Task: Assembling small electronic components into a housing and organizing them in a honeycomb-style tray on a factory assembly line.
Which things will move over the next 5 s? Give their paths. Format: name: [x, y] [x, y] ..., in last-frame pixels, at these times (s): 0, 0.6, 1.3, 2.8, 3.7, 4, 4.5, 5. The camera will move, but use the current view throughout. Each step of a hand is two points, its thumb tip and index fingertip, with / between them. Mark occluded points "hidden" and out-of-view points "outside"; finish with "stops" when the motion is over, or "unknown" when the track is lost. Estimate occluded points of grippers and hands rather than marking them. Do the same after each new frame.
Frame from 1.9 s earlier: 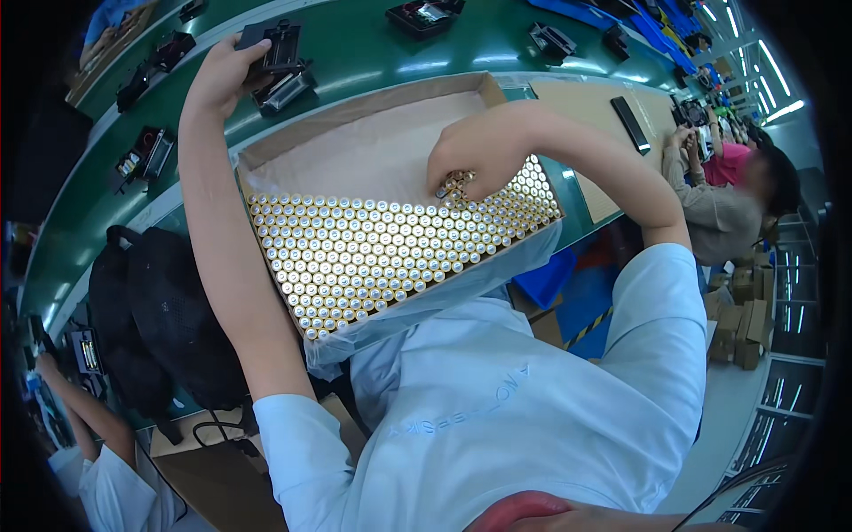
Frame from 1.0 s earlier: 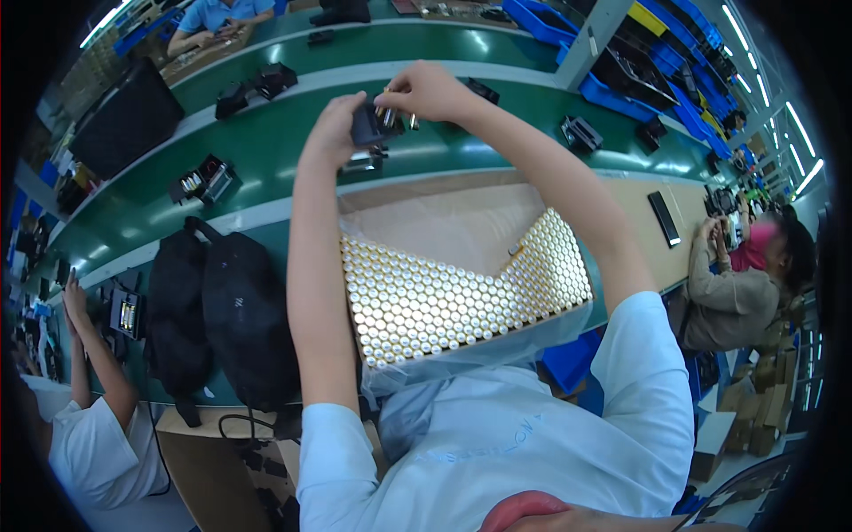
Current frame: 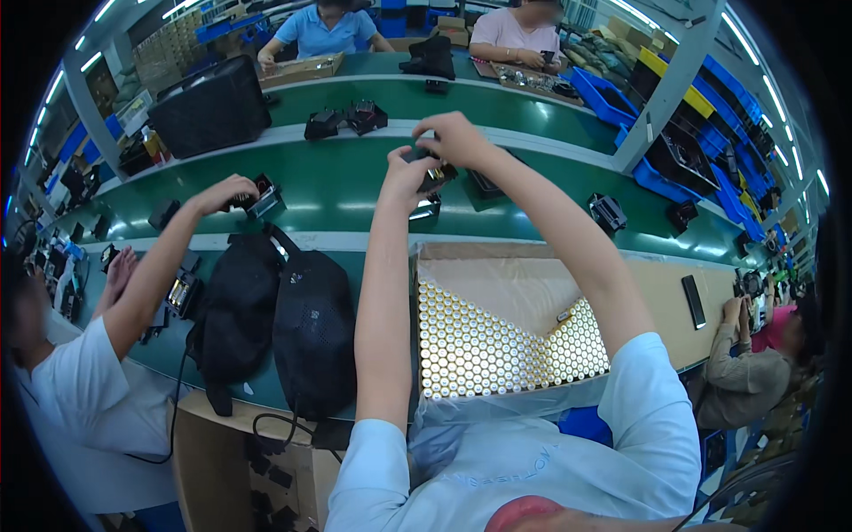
black plastic battery housing: [426, 180] [424, 176] [244, 185] stops
black plastic battery housing: [490, 180] [490, 180] [466, 180] [441, 192] [414, 175] [418, 170] [396, 168] [369, 173]
black plastic battery housing: [607, 213] [607, 213] [607, 213] [607, 213] [607, 213] [607, 213] [607, 213] [433, 183]
handful of gold batteries: [434, 172] [423, 174] [244, 175] stops
handful of gold batteries: hidden hidden hidden [459, 186] [416, 167] [423, 169] [401, 162] [366, 168]
left hand: [435, 167]/[411, 152] [419, 175]/[396, 154] [474, 195]/[459, 163] [430, 156]/[427, 156] [407, 159]/[393, 156] [421, 164]/[395, 153] [401, 168]/[373, 151] [369, 165]/[343, 161]
right hand: [423, 149]/[418, 139] [427, 161]/[424, 162] [453, 166]/[467, 170] [434, 176]/[447, 177] [430, 173]/[421, 161] [412, 142]/[404, 129] [405, 156]/[406, 155] [422, 197]/[431, 194]

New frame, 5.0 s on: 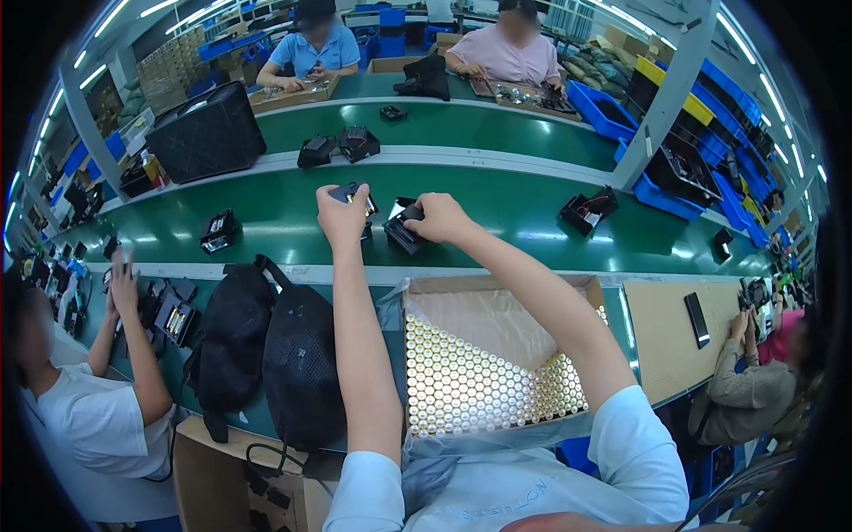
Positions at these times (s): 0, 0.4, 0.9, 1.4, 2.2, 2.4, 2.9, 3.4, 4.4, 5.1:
black plastic battery housing: [353, 206] [329, 235] stops
black plastic battery housing: [406, 226] [413, 225] [442, 234] [461, 226] [444, 222] [442, 223] [414, 218] [408, 205] [318, 224] [318, 224]
black plastic battery housing: [588, 210] [588, 210] [588, 210] [588, 210] [588, 210] [588, 210] [588, 210] [588, 210] [493, 244] [476, 248]
handful of gold batteries: [355, 197] [319, 211] [275, 231] [275, 231] [275, 231] [275, 231] [275, 231] [275, 231] [275, 231] hidden
handful of gold batteries: hidden hidden hidden [584, 333] [467, 213] [446, 210] [417, 199] [407, 191] [316, 211] [316, 211]
left hand: [358, 193]/[332, 189] [351, 195]/[324, 186] [422, 208]/[410, 203] [423, 190]/[418, 187] [432, 191]/[431, 182] [429, 178]/[433, 182] [411, 186]/[395, 179] [416, 193]/[393, 176] [459, 215]/[451, 203] [460, 218]/[457, 215]
right hand: [413, 224]/[423, 220] [430, 221]/[435, 219] [509, 241]/[497, 236] [592, 341]/[570, 335] [462, 201]/[466, 201] [431, 195]/[440, 197] [428, 209]/[422, 199] [408, 171]/[404, 164] [483, 194]/[474, 189] [609, 316]/[590, 312]

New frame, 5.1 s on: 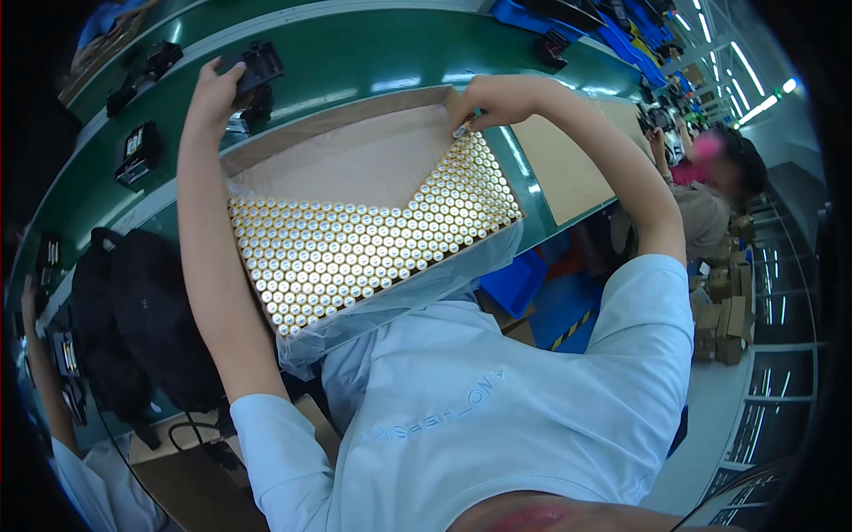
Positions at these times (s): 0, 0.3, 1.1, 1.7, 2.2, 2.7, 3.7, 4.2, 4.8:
black plastic battery housing: [250, 80] [256, 78] [226, 114] [217, 119] [217, 118] [220, 115] [182, 117] [175, 125] [164, 140]
handful of gold batteries: [465, 128] [384, 82] [234, 104] [191, 108] [199, 97] [216, 94] [191, 90] [190, 93] hidden
left hand: [271, 73]/[271, 74] [262, 67]/[265, 71] [203, 77]/[218, 82] [193, 86]/[199, 85] [199, 85]/[200, 80] [221, 82]/[208, 76] [212, 72]/[206, 73] [217, 80]/[204, 82] [204, 107]/[191, 97]
right hand: [485, 131]/[460, 131] [392, 78]/[373, 73] [211, 100]/[228, 99] [185, 93]/[195, 84] [200, 96]/[206, 83] [185, 60]/[191, 50] [204, 60]/[207, 59] [208, 66]/[208, 71] [220, 89]/[214, 79]

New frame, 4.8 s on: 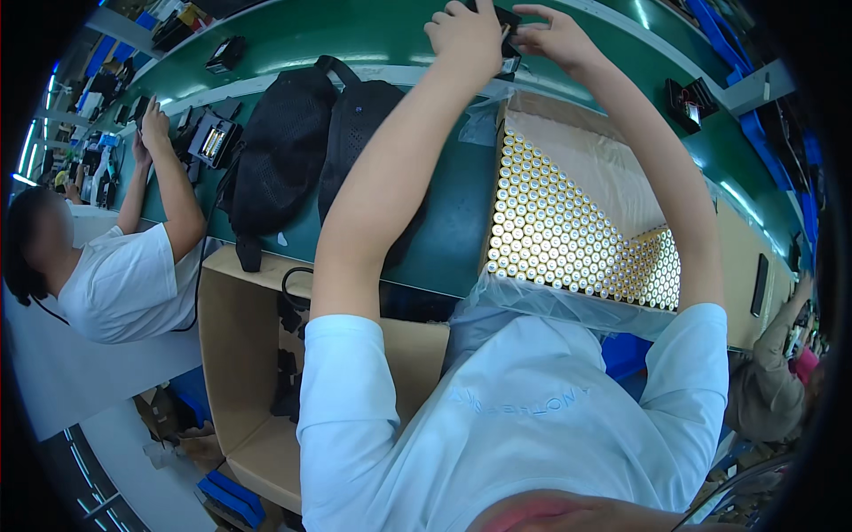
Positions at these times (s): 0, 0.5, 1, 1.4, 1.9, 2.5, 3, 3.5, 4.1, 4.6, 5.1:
black plastic battery housing: [502, 40] [441, 45] stops
black plastic battery housing: [690, 104] [690, 104] [655, 74] [650, 68] [644, 99] [622, 83] [581, 83] [560, 67] [546, 55] [518, 51] [498, 45]
handful of gold batteries: hidden hidden hidden hidden hidden hidden [693, 220] [686, 223] [658, 130] [546, 59] [519, 34]
left hand: [499, 33]/[488, 16] [529, 69]/[519, 62] [614, 159]/[609, 140] [611, 160]/[607, 155] [532, 64]/[534, 49] [527, 52]/[525, 26] [530, 60]/[532, 39] [517, 41]/[510, 24] [514, 33]/[513, 17] [541, 24]/[530, 26] [527, 26]/[522, 23]
right hand: [518, 29]/[511, 16] [615, 41]/[613, 25] [637, 72]/[633, 60] [624, 81]/[619, 69] [633, 108]/[618, 86] [591, 64]/[571, 49] [682, 172]/[655, 157] [699, 230]/[676, 217] [653, 120]/[644, 116] [531, 41]/[539, 50] [549, 47]/[534, 23]

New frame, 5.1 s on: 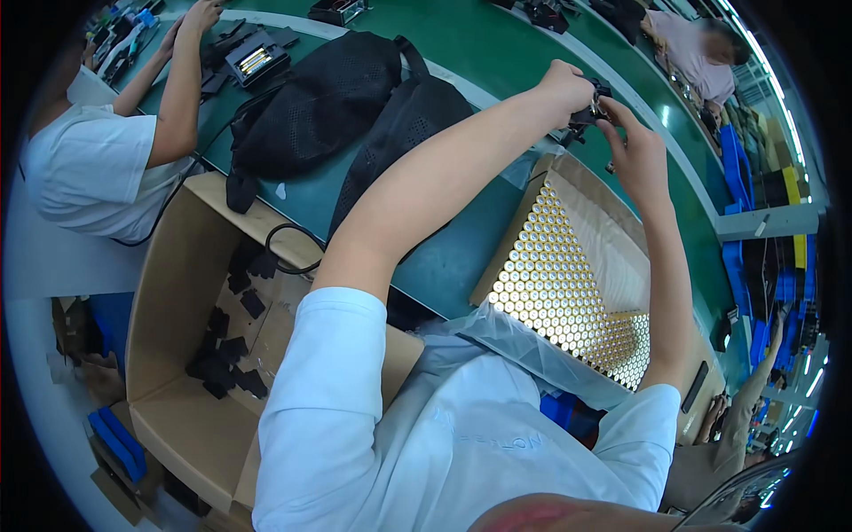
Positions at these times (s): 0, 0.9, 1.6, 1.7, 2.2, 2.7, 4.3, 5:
black plastic battery housing: [583, 110] [599, 119] [585, 127] [585, 128] [551, 64] stops
handful of gold batteries: [596, 109] [602, 125] [583, 93] [579, 88] [558, 58] stops
left hand: [589, 101]/[585, 96] [607, 130]/[588, 94] [552, 97]/[553, 63] [542, 91]/[543, 65] [548, 122]/[555, 110] [548, 131]/[552, 123] [545, 128]/[536, 124] [547, 129]/[541, 126]
right hand: [606, 129]/[604, 103] [612, 97]/[606, 79] [595, 156]/[596, 123] [598, 203]/[595, 167] [637, 294]/[635, 270] [626, 306]/[623, 279] [635, 272]/[632, 253] [674, 247]/[676, 236]

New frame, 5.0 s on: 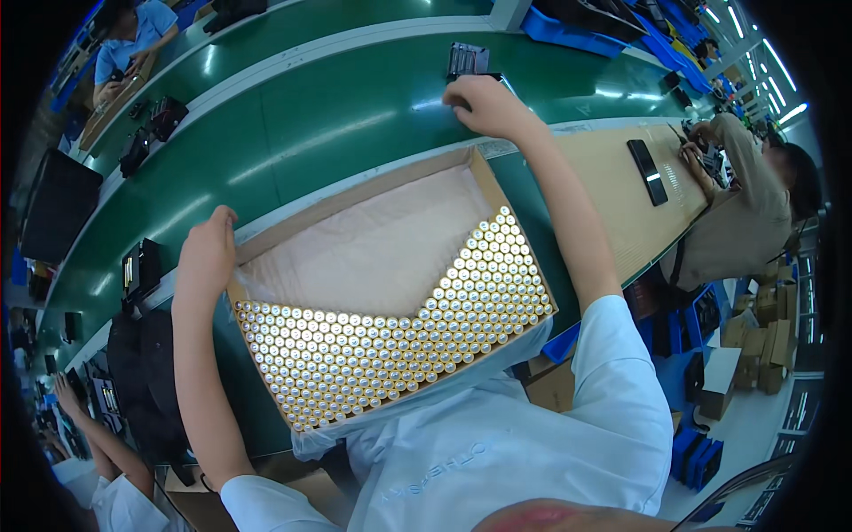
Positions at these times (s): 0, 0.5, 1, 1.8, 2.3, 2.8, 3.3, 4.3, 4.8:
black plastic battery housing: [473, 69] [430, 88] [390, 108] [353, 126] [306, 170] [292, 174] [260, 172] [236, 186] [216, 196]
handful of gold batteries: hidden hidden hidden hidden hidden [496, 227] [490, 228] [237, 180] [194, 195]
left hand: [225, 227]/[227, 224] [230, 230]/[231, 227] [235, 225]/[236, 222] [233, 226]/[234, 211] [283, 219]/[271, 160] [265, 196]/[267, 166] [228, 176]/[222, 158] [205, 161]/[210, 160] [199, 167]/[201, 159]
right hand: [463, 107]/[453, 96] [471, 116]/[453, 96] [407, 113]/[380, 87] [374, 136]/[345, 111] [343, 171]/[302, 155] [443, 191]/[404, 186] [499, 236]/[470, 236] [227, 175]/[232, 169] [217, 176]/[202, 170]

